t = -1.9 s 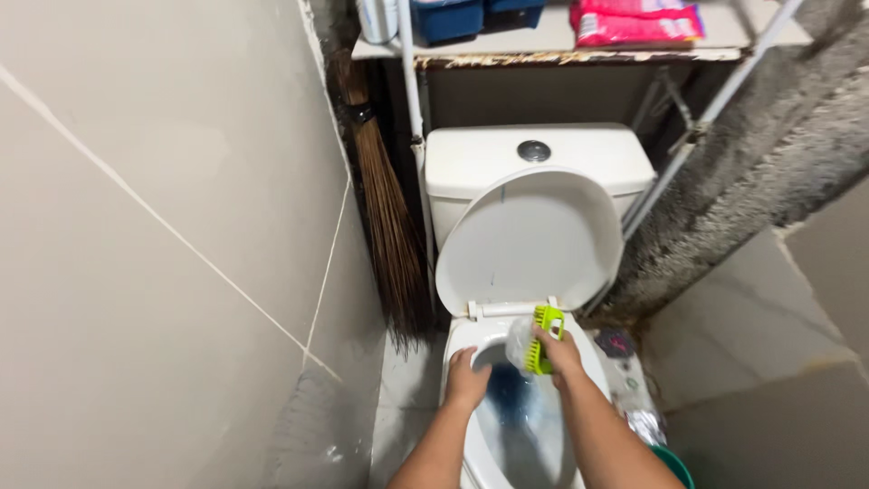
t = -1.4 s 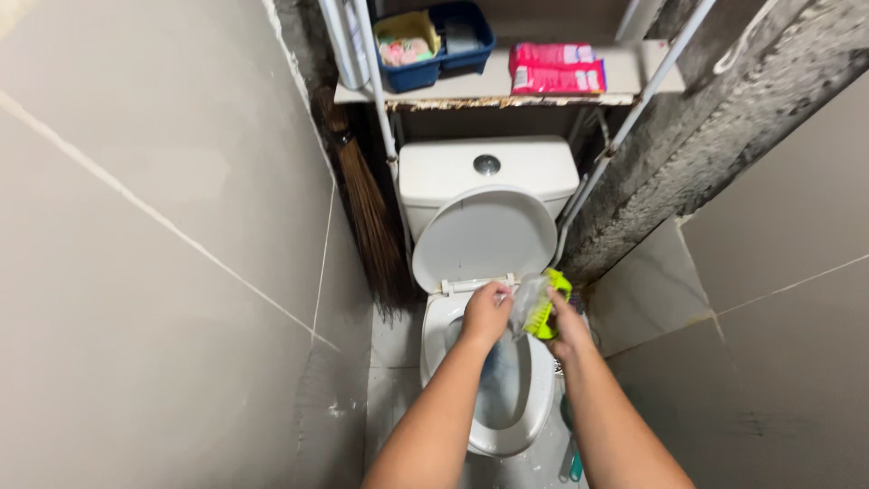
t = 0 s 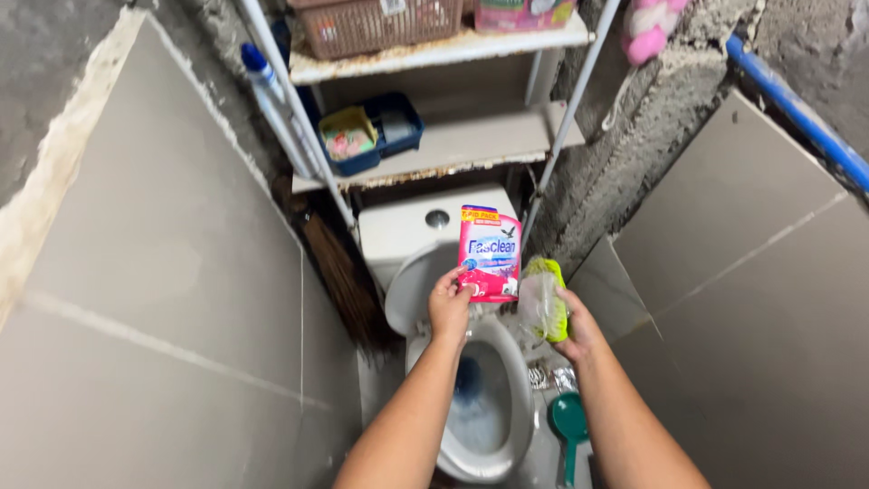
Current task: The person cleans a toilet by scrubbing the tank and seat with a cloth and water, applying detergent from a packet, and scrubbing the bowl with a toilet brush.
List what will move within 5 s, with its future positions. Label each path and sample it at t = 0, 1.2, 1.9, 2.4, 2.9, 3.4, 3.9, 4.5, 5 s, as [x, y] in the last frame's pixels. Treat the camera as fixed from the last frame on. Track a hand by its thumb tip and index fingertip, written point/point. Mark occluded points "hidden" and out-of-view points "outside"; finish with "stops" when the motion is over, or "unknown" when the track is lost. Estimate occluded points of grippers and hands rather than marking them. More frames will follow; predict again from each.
lime green scrub brush with clear plastic wrap: [546, 300] [557, 344] [549, 333] [542, 336] [563, 356] [574, 399] [592, 433] [598, 439] [563, 425]
pink Fasclean detergent packet: [490, 254] [453, 279] [457, 277] [457, 274] [465, 290] [450, 376] [499, 414] [502, 388] [429, 413]
left hand: [474, 286]/[466, 268] [446, 306]/[437, 296] [437, 297]/[435, 286] [439, 295]/[435, 282] [448, 313]/[442, 299] [436, 404]/[429, 389] [483, 443]/[474, 428] [490, 423]/[480, 406] [422, 443]/[408, 429]
right hand: [559, 287]/[535, 285] [562, 330]/[550, 331] [557, 319]/[546, 319] [550, 322]/[539, 323] [570, 342]/[559, 340] [579, 384]/[568, 382] [599, 419]/[584, 414] [606, 425]/[592, 418] [567, 411]/[556, 406]

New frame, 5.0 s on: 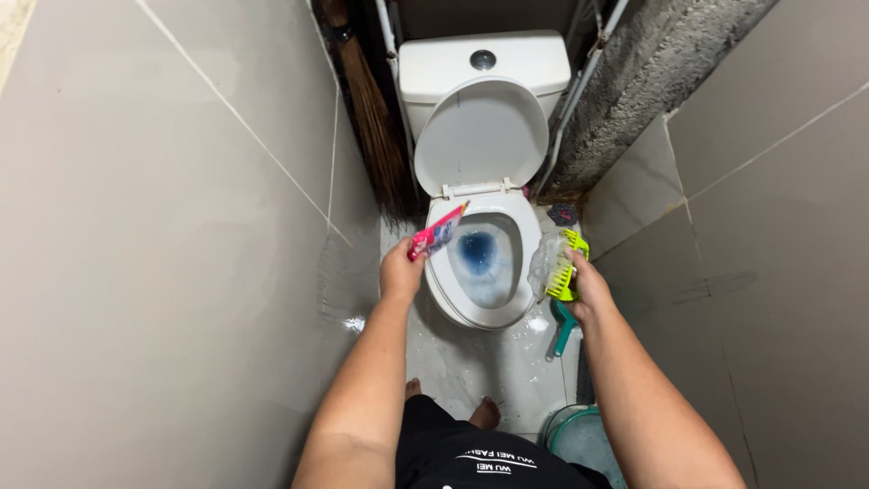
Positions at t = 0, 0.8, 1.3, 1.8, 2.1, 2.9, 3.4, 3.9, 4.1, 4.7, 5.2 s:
lime green scrub brush with clear plastic wrap: [562, 265] [606, 285] [604, 260] [563, 189] [559, 155] [544, 122] [533, 120] [538, 127] [541, 132] [607, 201] [650, 311]
pink Fasclean detergent packet: [437, 232] [539, 237] [513, 197] [487, 130] [478, 41] outside [456, 55] [446, 44] stops
left hand: [426, 254]/[415, 240] [515, 259]/[511, 244] [500, 222]/[496, 211] [446, 141]/[467, 142] [448, 78]/[462, 89] [445, 45]/[448, 49] [437, 89]/[440, 92] [435, 93]/[416, 81] [433, 97]/[415, 82] [537, 171]/[537, 176] [570, 264]/[570, 264]
right hand: [570, 251]/[559, 249] [617, 271]/[610, 270] [621, 244]/[602, 237] [579, 175]/[560, 175] [575, 142]/[555, 140] [561, 109]/[545, 112] [547, 109]/[533, 114] [552, 117]/[538, 122] [554, 121]/[540, 124] [622, 193]/[606, 190] [656, 303]/[666, 307]

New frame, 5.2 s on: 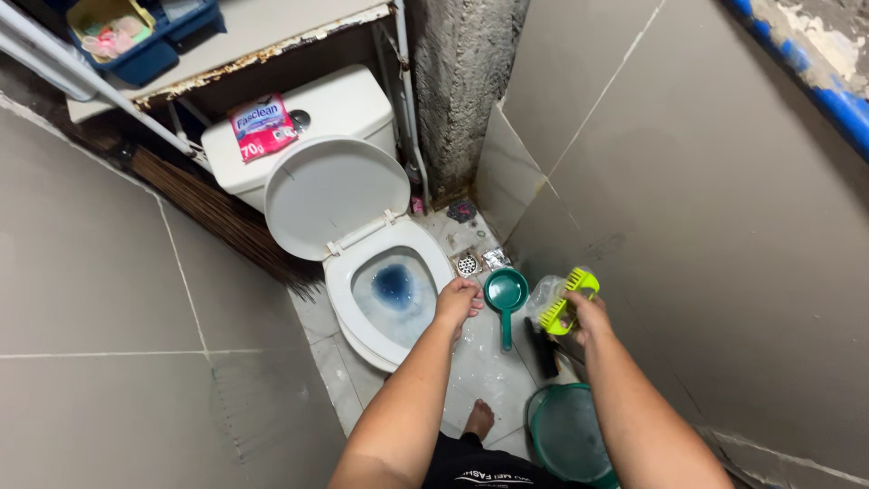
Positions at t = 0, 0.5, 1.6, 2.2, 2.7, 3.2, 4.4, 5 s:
lime green scrub brush with clear plastic wrap: [565, 300] [568, 270] hidden hidden hidden [498, 295] stops
left hand: [476, 289]/[477, 287] [493, 292]/[495, 292] [342, 208]/[341, 198] [314, 166]/[318, 164] [339, 139]/[341, 136] [381, 130]/[386, 125] [410, 103]/[405, 97] [413, 106]/[408, 100]
right hand: [566, 291]/[578, 288] [562, 274]/[592, 268] [402, 189]/[398, 185] [379, 145]/[374, 142] [444, 86]/[439, 84] [433, 94]/[432, 94] [424, 102]/[419, 113] [422, 107]/[423, 112]

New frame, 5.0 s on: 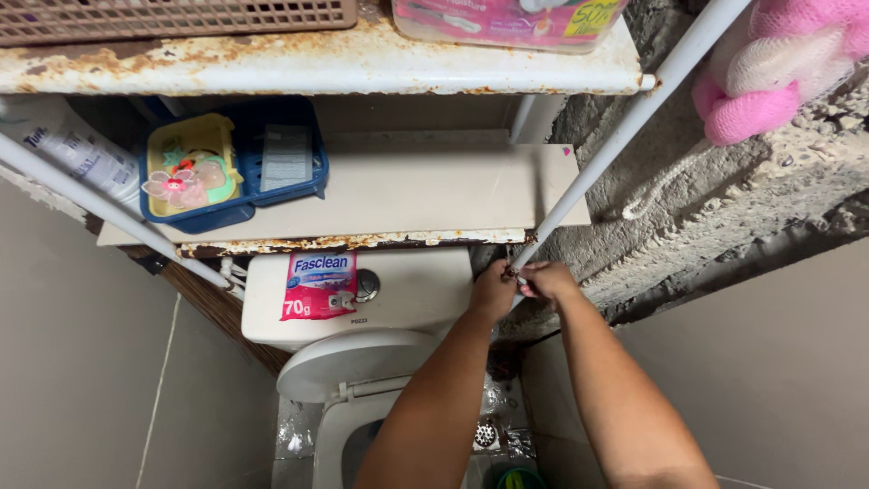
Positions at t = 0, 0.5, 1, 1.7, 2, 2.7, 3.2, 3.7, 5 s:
toilet brush with white handle and grey head: hidden hidden hidden [501, 421] [511, 470] outside outside outside outside
white oval toilet seat: [383, 448] [383, 448] [383, 448] [383, 448] [383, 448] [383, 448] [383, 448] [383, 448] [401, 445]
left hand: [514, 278]/[511, 264] [516, 276]/[511, 262] [516, 283]/[508, 263] outside/[504, 447] outside outside outside outside outside
right hand: [522, 269]/[521, 272] [525, 269]/[526, 264] [547, 282]/[539, 284] [511, 446]/[495, 459] outside outside outside outside outside

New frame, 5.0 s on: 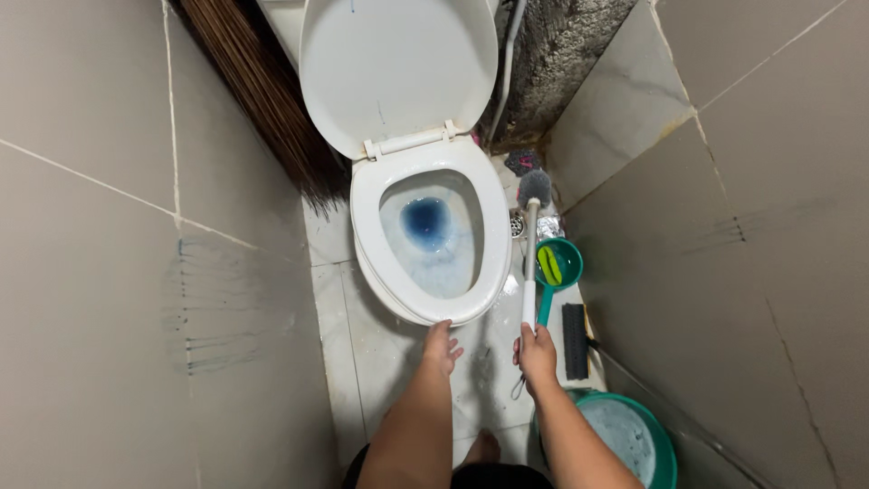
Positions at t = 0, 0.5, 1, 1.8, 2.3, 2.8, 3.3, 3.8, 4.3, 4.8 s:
toilet brush with white handle and grey head: [530, 272] [548, 286] [537, 256] [500, 183] [496, 165] [488, 156] [490, 186] [457, 245] [386, 226] [385, 213]
white oval toilet seat: [430, 232] [434, 231] [420, 156] [404, 65] stops
left hand: [450, 318]/[443, 316] [446, 306]/[453, 315] [407, 169]/[420, 187] outside outside/[372, 5] [343, 64]/[349, 73] [320, 164]/[330, 168] [341, 278]/[347, 275] [314, 271]/[321, 269] [320, 266]/[324, 263]
right hand: [524, 324]/[520, 329] [544, 340]/[537, 347] [548, 289]/[543, 305] [514, 206]/[522, 229] [511, 192]/[518, 215] [511, 187]/[519, 208] [514, 218]/[523, 223] [496, 284]/[493, 263] [413, 261]/[410, 240] [407, 250]/[410, 225]

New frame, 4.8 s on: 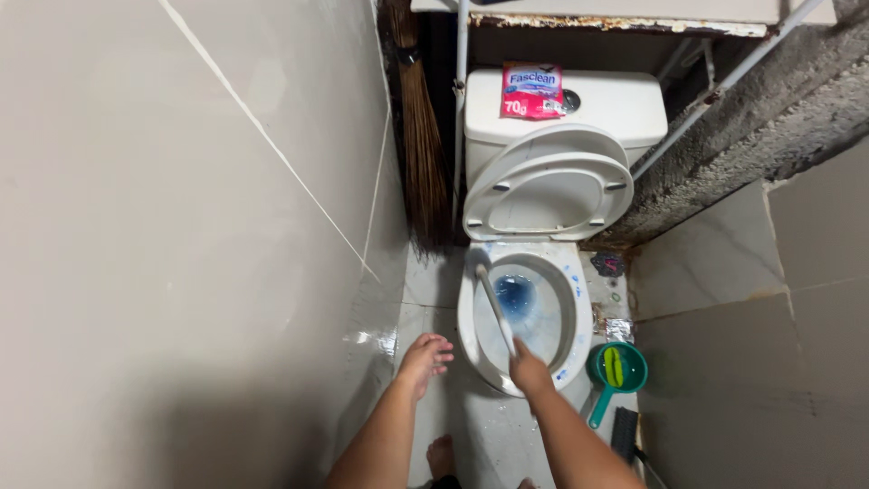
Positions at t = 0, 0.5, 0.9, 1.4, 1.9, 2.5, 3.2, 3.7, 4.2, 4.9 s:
toilet brush with white handle and grey head: [498, 314] [534, 394] [514, 360] [526, 388] [522, 377] [528, 340] [562, 343] [558, 352] [561, 383] [572, 398]
left hand: [442, 343]/[444, 341] [473, 380]/[476, 378] [468, 349]/[469, 348] [466, 335]/[466, 334] [475, 339]/[475, 337] [476, 337]/[477, 335] [479, 344]/[479, 342] [500, 341]/[500, 339] [505, 340]/[506, 339] [518, 342]/[519, 341]
right hand: [509, 350]/[514, 329] [559, 425]/[554, 405] [540, 404]/[532, 374] [567, 434]/[546, 398] [557, 424]/[542, 388] [536, 375]/[541, 352] [586, 377]/[585, 360] [579, 364]/[581, 363] [592, 399]/[588, 390] [599, 417]/[599, 410]

